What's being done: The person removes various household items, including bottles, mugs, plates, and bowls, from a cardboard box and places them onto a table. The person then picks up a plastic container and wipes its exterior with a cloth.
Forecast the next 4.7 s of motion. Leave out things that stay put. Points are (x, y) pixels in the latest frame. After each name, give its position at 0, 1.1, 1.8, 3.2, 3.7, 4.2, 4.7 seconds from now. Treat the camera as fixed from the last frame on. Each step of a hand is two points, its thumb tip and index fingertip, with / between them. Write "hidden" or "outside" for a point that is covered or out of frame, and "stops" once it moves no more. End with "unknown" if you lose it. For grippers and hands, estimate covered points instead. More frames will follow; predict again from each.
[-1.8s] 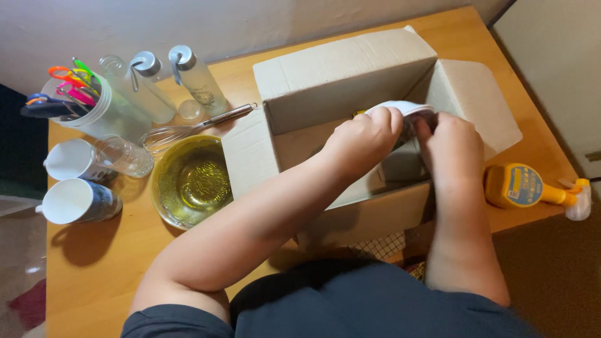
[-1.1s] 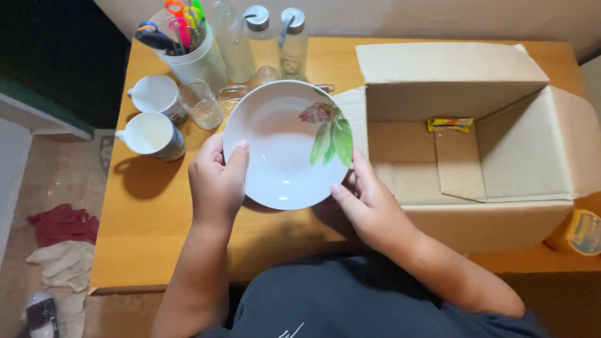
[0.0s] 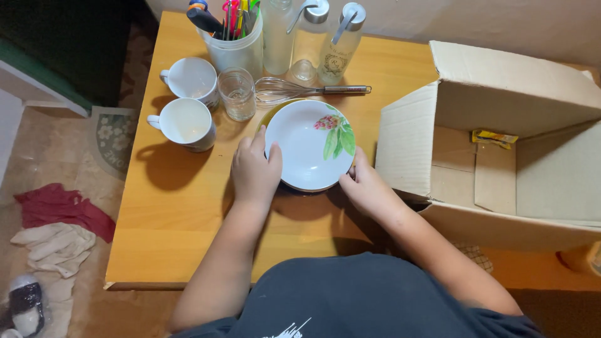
white floral bowl stacked on dark dishes: (310, 146) (408, 118) (459, 75) stops
amber glass bowl: (272, 113) (367, 90) (407, 87) stops
translucent plastic container: (237, 45) (237, 45) (237, 45) (232, 37) (227, 24) (326, 136) (324, 167)
bunch of colorful kitchen utensils: (227, 17) (227, 17) (227, 17) (232, 15) outside (336, 126) (333, 162)
white mug with blue pattern: (188, 124) (188, 124) (188, 124) (194, 127) (194, 124) (208, 109) (205, 101)
left hand: (275, 147)/(263, 128) (371, 114)/(354, 95) (403, 103)/(393, 85) (220, 144)/(164, 125) (223, 145)/(170, 125) (249, 120)/(177, 97) (267, 174)/(211, 138)
right hand: (342, 175)/(343, 149) (452, 121)/(442, 119) (487, 116)/(517, 99) (249, 61)/(253, 47) (249, 58)/(256, 48) (350, 163)/(353, 160) (350, 194)/(352, 190)

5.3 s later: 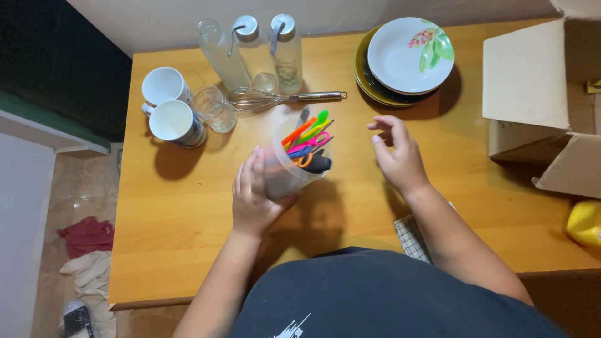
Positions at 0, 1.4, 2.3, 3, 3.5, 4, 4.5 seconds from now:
translucent plastic container: (293, 155) (318, 134) (240, 181) (236, 185) (236, 193) (238, 198) (243, 204)
bunch of colorful kitchen utensils: (307, 144) (390, 142) (353, 155) (371, 181) stops
checkered cloth: (413, 237) (413, 237) (413, 237) (434, 234) (437, 219) (436, 222) (446, 228)
left hand: (304, 191)/(263, 153) (287, 148)/(340, 128) (272, 211)/(216, 182) (263, 216)/(212, 178) (263, 219)/(215, 190) (257, 227)/(217, 191) (261, 234)/(216, 195)
right hand: (376, 140)/(377, 119) (375, 131)/(372, 124) (385, 168)/(391, 132) (394, 248)/(415, 215) (404, 237)/(416, 206) (404, 236)/(422, 202) (421, 240)/(424, 215)

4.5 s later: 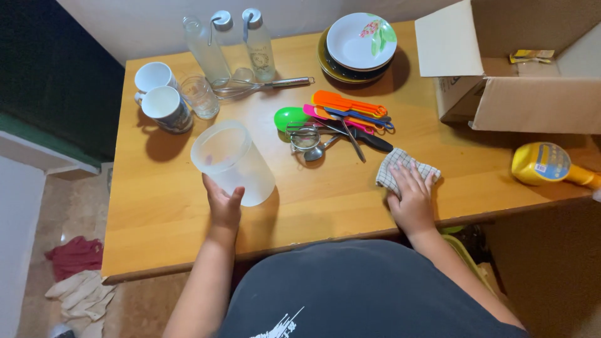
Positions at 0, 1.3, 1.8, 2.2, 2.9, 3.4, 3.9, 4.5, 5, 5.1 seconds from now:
translucent plastic container: (233, 163) (262, 119) (282, 94) (237, 110) (348, 172) (338, 179) (337, 175) (335, 173) (308, 164) (301, 142)
checkered cloth: (406, 172) (288, 100) (326, 83) (262, 98) (381, 166) (372, 176) (370, 176) (368, 174) (345, 167) (343, 143)
left hand: (250, 189)/(209, 161) (297, 143)/(255, 107) (283, 137)/(271, 95) (263, 116)/(250, 95) (321, 223)/(312, 172) (331, 235)/(310, 178) (329, 231)/(308, 174) (329, 229)/(307, 173) (280, 171)/(301, 143) (277, 147)/(295, 122)
right hand: (391, 193)/(390, 170) (279, 142)/(279, 101) (325, 110)/(320, 79) (266, 125)/(249, 99) (335, 209)/(357, 181) (329, 212)/(358, 169) (329, 209)/(358, 167) (327, 207)/(356, 166) (318, 201)/(352, 147) (321, 169)/(343, 128)

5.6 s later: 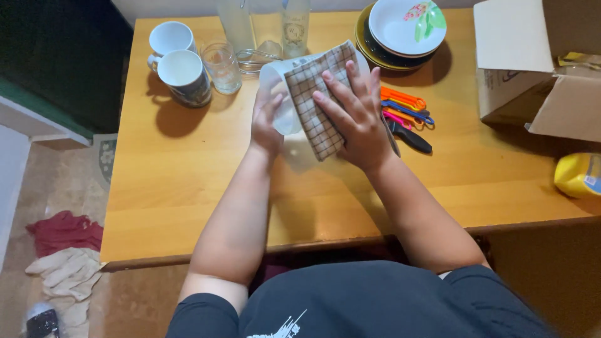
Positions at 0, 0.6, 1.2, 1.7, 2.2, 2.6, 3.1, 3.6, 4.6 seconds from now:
translucent plastic container: (289, 94) (320, 104) (330, 102) (324, 104) (334, 107) (325, 103) (319, 102) (327, 107) (321, 107)
checkered cloth: (324, 100) (378, 80) (341, 123) (449, 71) (438, 71) (418, 75) (485, 75) (375, 87) (384, 82)
left hand: (281, 101)/(279, 76) (291, 101)/(295, 85) (299, 104)/(301, 91) (283, 106)/(287, 93) (291, 107)/(294, 92) (283, 104)/(287, 89) (283, 107)/(286, 91) (296, 111)/(298, 98) (274, 111)/(294, 96)
right hand: (328, 119)/(313, 95) (377, 97)/(378, 67) (344, 151)/(340, 124) (452, 75)/(461, 69) (456, 72)/(452, 63) (425, 86)/(431, 66) (485, 85)/(478, 81) (359, 122)/(359, 90) (379, 105)/(380, 76)

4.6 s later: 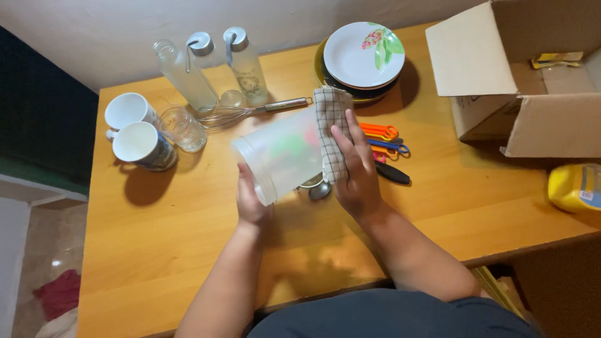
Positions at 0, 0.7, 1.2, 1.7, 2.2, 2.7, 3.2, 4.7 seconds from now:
translucent plastic container: (285, 154) (279, 160) (285, 157) (288, 144) (272, 138) (287, 141) (278, 141) (289, 159)
checkered cloth: (334, 131) (309, 155) (323, 140) (300, 165) (333, 124) (298, 154) (334, 126) (332, 131)
left hand: (236, 167)/(255, 147) (246, 161)/(247, 146) (248, 167)/(256, 158) (254, 169)/(247, 150) (246, 173)/(231, 147) (271, 176)/(245, 148) (255, 172)/(239, 149) (257, 175)/(257, 167)
right hand: (335, 154)/(328, 126) (313, 181)/(304, 155) (336, 159)/(321, 132) (309, 193)/(289, 184) (346, 149)/(324, 125) (306, 182)/(283, 173) (341, 149)/(317, 134) (341, 152)/(322, 136)

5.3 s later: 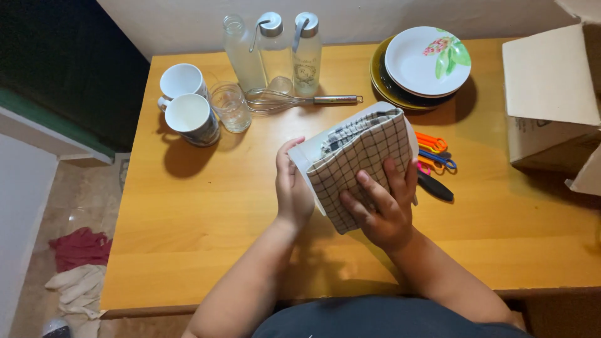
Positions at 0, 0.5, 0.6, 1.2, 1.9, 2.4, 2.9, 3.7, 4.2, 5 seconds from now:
translucent plastic container: (343, 146) (323, 131) (329, 135) (341, 128) (314, 161) (343, 141) (322, 137) (330, 126) (326, 163) (332, 139)
checkered cloth: (362, 167) (395, 137) (398, 140) (364, 161) (377, 145) (362, 169) (396, 141) (357, 162) (387, 152) (398, 145)
left hand: (297, 157)/(300, 140) (299, 154)/(306, 145) (305, 154)/(314, 147) (294, 155)/(312, 150) (325, 162)/(332, 145) (303, 161)/(309, 148) (304, 170)/(311, 154) (295, 164)/(308, 154) (306, 165)/(305, 153) (305, 166)/(310, 156)
right hand: (349, 196)/(339, 197) (392, 167)/(376, 150) (391, 168)/(376, 150) (353, 190)/(345, 189) (373, 178)/(358, 162) (349, 199)/(338, 195) (394, 167)/(382, 143) (348, 189)/(334, 185) (385, 178)/(374, 159) (388, 179)/(378, 156)

